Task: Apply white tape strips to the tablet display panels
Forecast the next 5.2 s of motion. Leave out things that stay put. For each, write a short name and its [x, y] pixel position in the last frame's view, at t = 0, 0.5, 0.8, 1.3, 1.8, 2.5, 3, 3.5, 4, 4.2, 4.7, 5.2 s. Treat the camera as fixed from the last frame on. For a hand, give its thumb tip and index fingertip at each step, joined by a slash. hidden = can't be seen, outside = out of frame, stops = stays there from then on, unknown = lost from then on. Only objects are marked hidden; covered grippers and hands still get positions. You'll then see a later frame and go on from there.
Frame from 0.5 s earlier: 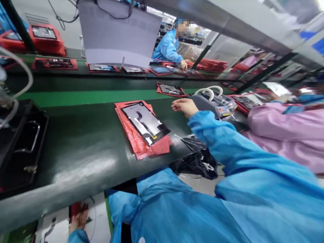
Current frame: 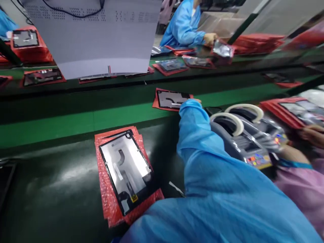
tablet display panel on red bubble wrap: [152, 141] [149, 151] [147, 157] [127, 179] [130, 181] stops
white tape strip: hidden hidden hidden hidden hidden hidden hidden hidden [260, 172] [265, 172] [262, 176] [159, 186]
white tape strip: hidden hidden hidden hidden hidden hidden hidden hidden hidden hidden [283, 176] [163, 164]

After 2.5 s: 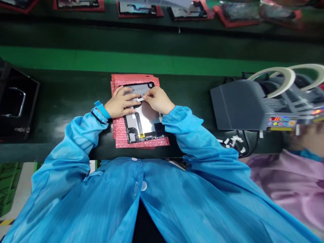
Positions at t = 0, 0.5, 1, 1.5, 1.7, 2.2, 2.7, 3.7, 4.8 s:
white tape strip: hidden hidden hidden [280, 133] [287, 134] [282, 135] [176, 108] [162, 109] [162, 111]
white tape strip: hidden hidden hidden hidden hidden [308, 138] [186, 92] [170, 96] [160, 104]
left hand: [136, 112]/[141, 104] [137, 112]/[141, 102] [135, 106]/[132, 86] unknown
right hand: [141, 97]/[144, 100] [141, 97]/[142, 100] [206, 110]/[207, 115] [280, 131]/[272, 137] [289, 131]/[277, 137] [278, 129]/[301, 141] [177, 108]/[188, 96] [160, 108]/[171, 99] [161, 101]/[164, 103]

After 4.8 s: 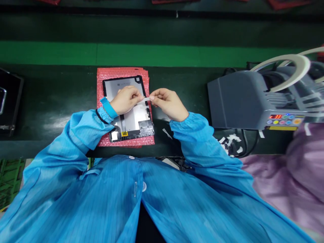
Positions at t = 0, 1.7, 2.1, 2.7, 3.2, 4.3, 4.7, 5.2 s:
tablet display panel on red bubble wrap: [129, 110] [130, 109] [79, 100] [62, 104] stops
white tape strip: [145, 100] [79, 102] stops
left hand: [142, 98]/[138, 102] [101, 107]/[102, 113] [55, 101]/[53, 108] [98, 110]/[96, 109] [118, 99]/[119, 99] [119, 106]/[124, 93] [118, 105]/[121, 93] [152, 128]/[154, 118]
right hand: [144, 97]/[149, 99] [148, 95]/[151, 99] [107, 85]/[104, 85] [238, 115]/[229, 121] [245, 113]/[228, 115] [123, 88]/[126, 91] [145, 86]/[152, 88] [272, 125]/[261, 133]

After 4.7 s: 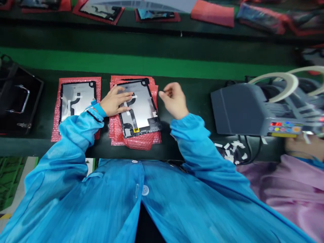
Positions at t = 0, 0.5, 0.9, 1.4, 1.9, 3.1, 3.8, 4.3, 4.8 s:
white tape strip: hidden [272, 135] [294, 141] [273, 137] [166, 109] [152, 107] stops
white tape strip: hidden hidden hidden [319, 144] [187, 95] [161, 94] [153, 102] stops
left hand: [129, 108]/[133, 97] [164, 131]/[165, 122] [164, 134]/[159, 127] [173, 124]/[167, 121] [172, 108]/[158, 111] [150, 106]/[148, 108] [150, 99]/[146, 102] [150, 100]/[146, 104] [147, 101]/[144, 105]
right hand: [157, 93]/[163, 94] [277, 133]/[267, 140] [296, 139]/[284, 145] [276, 134]/[300, 144] [168, 112]/[184, 100] [150, 107]/[160, 97] [154, 99]/[157, 103] [153, 97]/[156, 103] [151, 101]/[153, 104]

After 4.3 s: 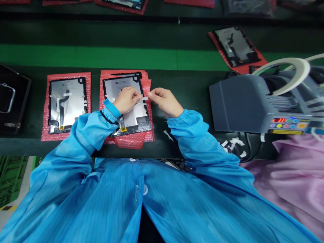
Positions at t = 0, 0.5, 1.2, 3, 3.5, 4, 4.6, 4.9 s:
tablet display panel on red bubble wrap: [127, 105] [127, 105] [127, 105] [59, 109] [58, 102] stops
tablet display panel on red bubble wrap: [235, 47] [235, 47] [235, 47] [235, 47] [185, 37] [176, 30] [124, 100] [125, 101]
left hand: [141, 96]/[137, 101] [139, 97]/[136, 101] [138, 102]/[135, 97] [47, 105]/[47, 101] [41, 104]/[40, 95] [119, 85]/[118, 87] [106, 93]/[104, 95] [105, 97]/[102, 89]
right hand: [142, 93]/[147, 99] [143, 98]/[145, 101] [141, 96]/[149, 96] [84, 98]/[81, 95] [195, 45]/[199, 44] [183, 35]/[189, 29] [130, 115]/[138, 110] [214, 120]/[210, 131]

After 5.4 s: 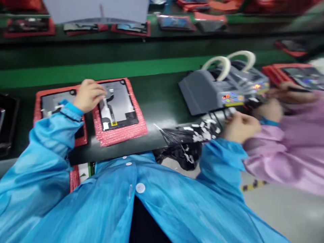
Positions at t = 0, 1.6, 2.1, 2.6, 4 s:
white tape strip: hidden hidden [226, 109] [224, 108] [134, 100]
white tape strip: hidden hidden hidden [240, 108] [140, 86]
left hand: [106, 97]/[106, 98] [108, 103]/[113, 95] [128, 93]/[129, 87] [137, 102]/[136, 99] [133, 98]/[128, 104]

